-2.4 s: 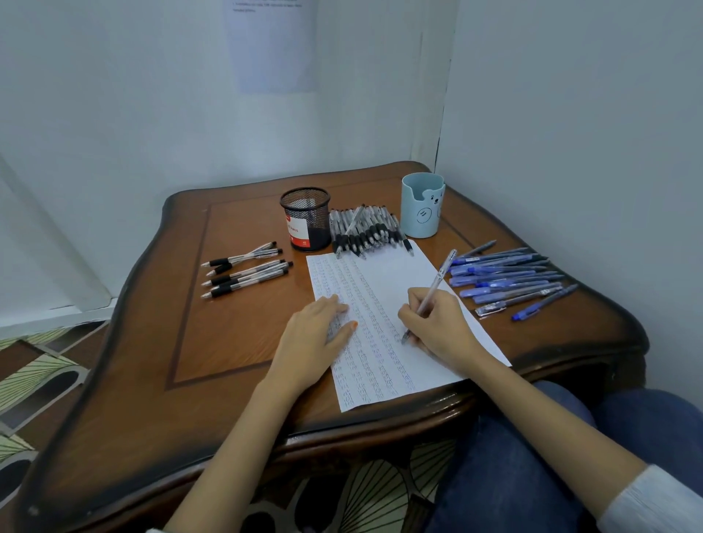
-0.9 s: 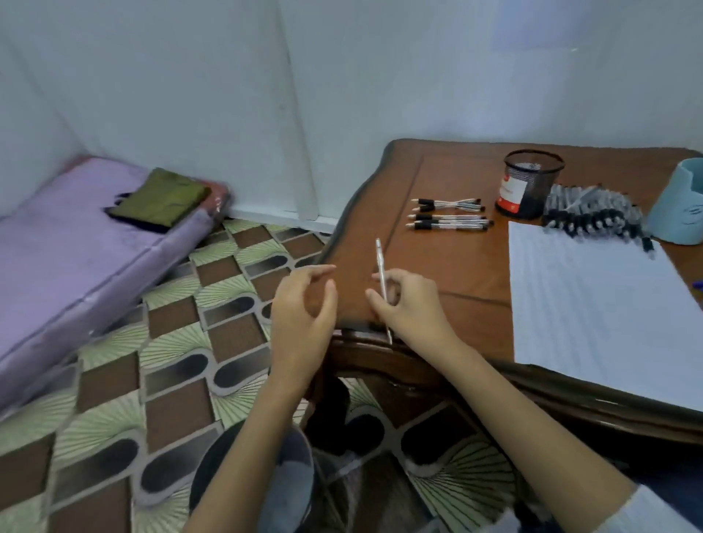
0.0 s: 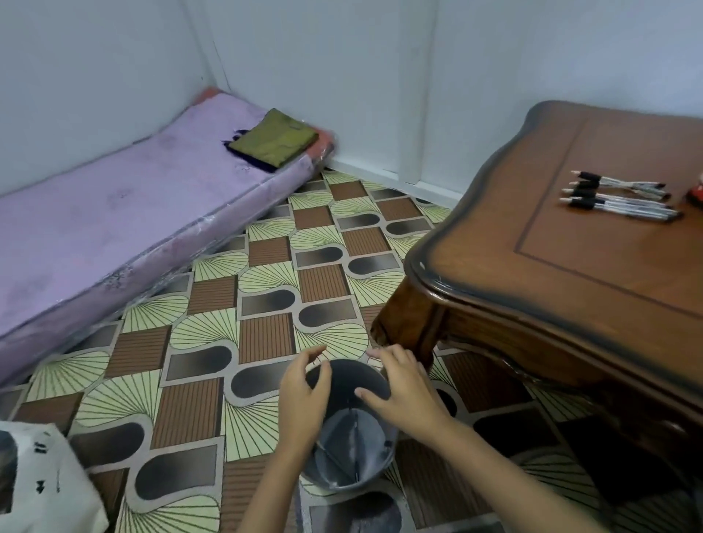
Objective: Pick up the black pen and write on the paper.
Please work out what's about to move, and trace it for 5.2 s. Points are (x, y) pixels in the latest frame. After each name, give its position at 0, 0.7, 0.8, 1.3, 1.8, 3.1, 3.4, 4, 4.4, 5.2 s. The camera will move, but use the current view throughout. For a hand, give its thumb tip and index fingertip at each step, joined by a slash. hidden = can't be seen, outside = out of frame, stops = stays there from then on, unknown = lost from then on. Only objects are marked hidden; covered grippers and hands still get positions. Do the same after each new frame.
clear pen with black grip: (617, 210) (617, 210) (617, 210) (617, 210) (683, 175) outside outside outside outside outside
left hand: (326, 361)/(329, 345) (467, 193)/(479, 189) (502, 189)/(515, 185) (593, 217)/(592, 208) (597, 216)/(596, 204) outside outside outside outside outside
right hand: (354, 381)/(364, 342) (526, 205)/(520, 195) (559, 201)/(548, 193) (650, 210)/(648, 208) outside outside outside outside outside outside

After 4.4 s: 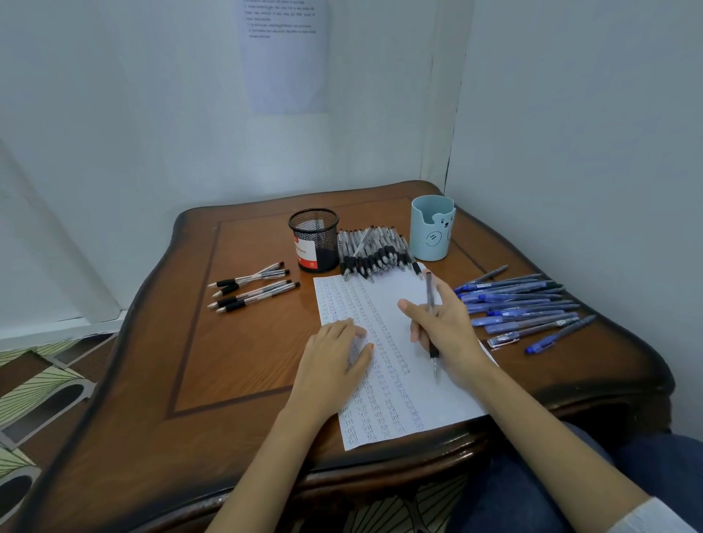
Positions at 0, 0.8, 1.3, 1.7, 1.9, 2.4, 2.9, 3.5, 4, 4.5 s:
clear pen with black grip: (432, 323) (443, 327) (440, 331) (441, 332) (444, 330) (443, 330) (452, 321) (426, 314) (385, 252) (363, 242)
left hand: (371, 340)/(369, 324) (370, 342)/(367, 324) (370, 342)/(367, 324) (370, 342)/(367, 324) (370, 342)/(367, 324) (370, 342)/(367, 324) (370, 340)/(367, 324) (346, 319)/(346, 306) (333, 307)/(332, 293) (334, 307)/(332, 292)
right hand: (403, 298)/(417, 273) (417, 330)/(433, 348) (412, 339)/(426, 353) (414, 340)/(429, 351) (417, 340)/(434, 350) (416, 338)/(431, 349) (434, 301)/(426, 320) (413, 289)/(405, 290) (380, 244)/(385, 236) (372, 237)/(377, 227)

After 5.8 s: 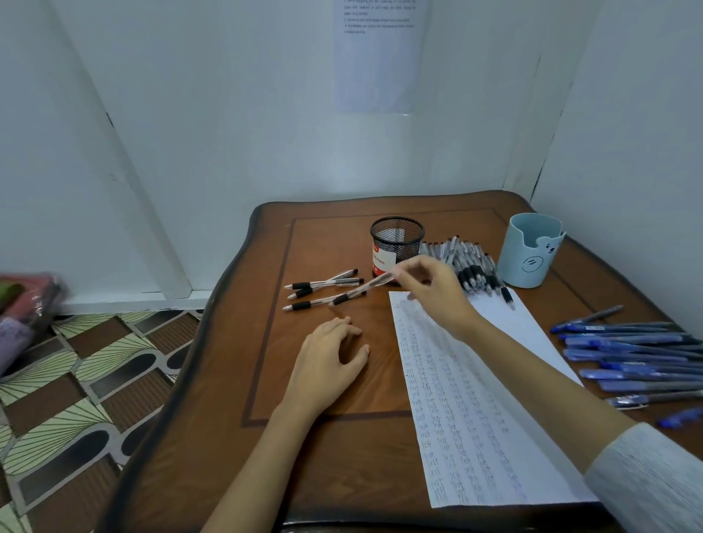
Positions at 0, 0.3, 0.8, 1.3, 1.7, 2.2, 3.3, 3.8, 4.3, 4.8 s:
clear pen with black grip: (364, 289) (479, 304) (532, 353) (585, 382) (573, 389) (562, 392) (565, 391) (582, 389) (550, 383) (536, 359)
left hand: (369, 343)/(364, 324) (375, 347)/(377, 336) (435, 377)/(431, 358) (443, 387)/(434, 356) (441, 388)/(433, 356) (441, 388)/(432, 355) (441, 388)/(432, 355) (442, 389)/(433, 355) (436, 383)/(432, 360) (417, 342)/(416, 325)
right hand: (395, 270)/(393, 273) (480, 237)/(468, 244) (517, 304)/(485, 304) (524, 352)/(550, 384) (501, 371)/(534, 408) (507, 392)/(534, 417) (513, 394)/(537, 416) (517, 379)/(546, 411) (539, 342)/(512, 339) (520, 324)/(501, 324)

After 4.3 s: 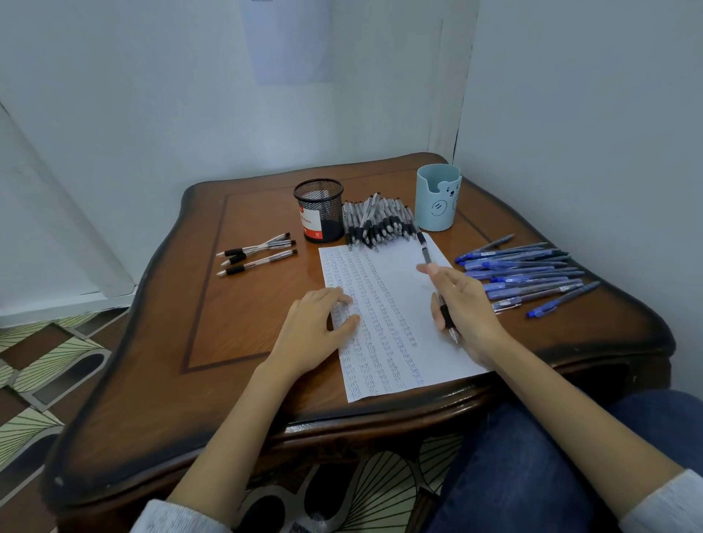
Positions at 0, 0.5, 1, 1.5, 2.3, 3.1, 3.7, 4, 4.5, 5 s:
clear pen with black grip: (438, 292) (429, 278) (419, 268) (393, 221) hidden hidden hidden hidden hidden hidden
clear pen with black grip: (257, 263) (257, 263) (257, 263) (257, 263) (257, 263) (269, 250) (384, 247) (417, 263) (462, 280) (453, 302)
left hand: (356, 313)/(354, 297) (341, 284)/(341, 271) (339, 280)/(339, 265) (339, 281)/(340, 264) (318, 276)/(314, 261) (293, 289)/(286, 274) (291, 289)/(293, 280) (336, 298)/(336, 287) (377, 321)/(372, 301) (384, 327)/(372, 303)
right hand: (430, 262)/(413, 266) (416, 251)/(406, 255) (399, 245)/(410, 251) (378, 207)/(386, 194) (343, 233)/(335, 230) (303, 244)/(304, 243) (371, 199)/(354, 195) (387, 228)/(367, 226) (434, 264)/(435, 289) (423, 314)/(443, 324)

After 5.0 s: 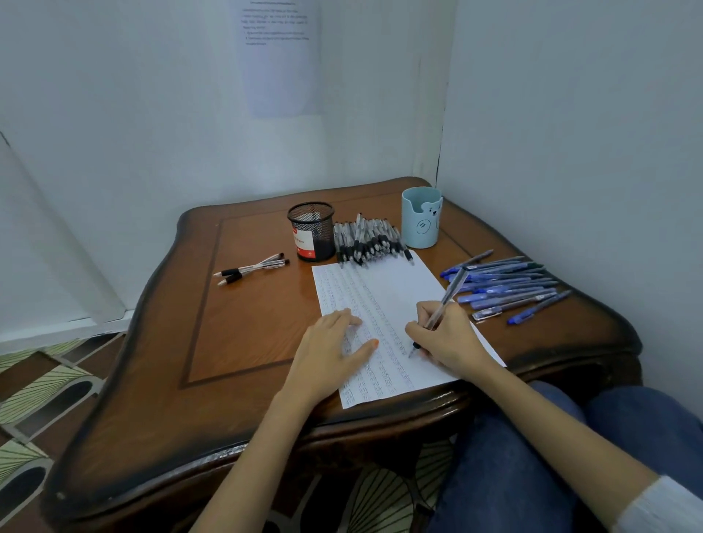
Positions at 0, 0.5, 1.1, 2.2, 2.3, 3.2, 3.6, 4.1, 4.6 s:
clear pen with black grip: (438, 311) (439, 311) (439, 312) (431, 316) (433, 317) (393, 255) (358, 235) (356, 234) hidden
left hand: (376, 338)/(363, 315) (376, 337)/(364, 315) (375, 337)/(363, 314) (363, 332)/(360, 316) (354, 326)/(354, 312) (341, 300)/(337, 288) (341, 300)/(339, 288) (330, 295)/(330, 283) (274, 301)/(268, 287)
right hand: (411, 324)/(430, 332) (408, 325)/(427, 336) (408, 324)/(428, 333) (423, 284)/(404, 303) (416, 288)/(404, 294) (382, 240)/(388, 238) (363, 219)/(371, 217) (372, 224)/(363, 225) (297, 262)/(284, 255)

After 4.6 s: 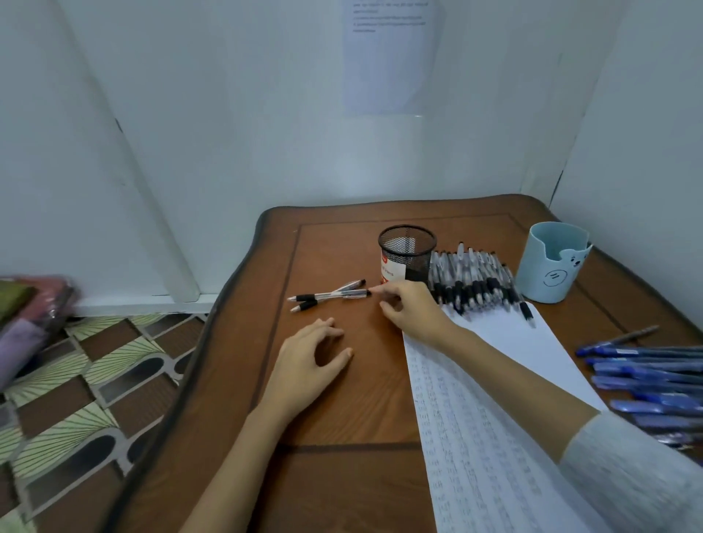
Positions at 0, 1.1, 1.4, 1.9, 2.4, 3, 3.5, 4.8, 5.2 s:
clear pen with black grip: (328, 296) (480, 308) (519, 344) (632, 420) (607, 446) (601, 448) (606, 442) (618, 463) (571, 409)
left hand: (353, 350)/(347, 328) (350, 351)/(353, 344) (400, 365)/(403, 354) (481, 416)/(466, 381) (486, 424)/(465, 381) (486, 425)/(466, 379) (486, 426)/(466, 380) (485, 424)/(467, 382) (446, 374)/(440, 354)
right hand: (384, 300)/(369, 287) (484, 243)/(464, 265) (505, 275)/(483, 282) (556, 375)/(571, 401) (542, 431)/(578, 472) (542, 438)/(572, 473) (548, 435)/(577, 465) (604, 387)/(564, 405) (547, 364)/(519, 366)

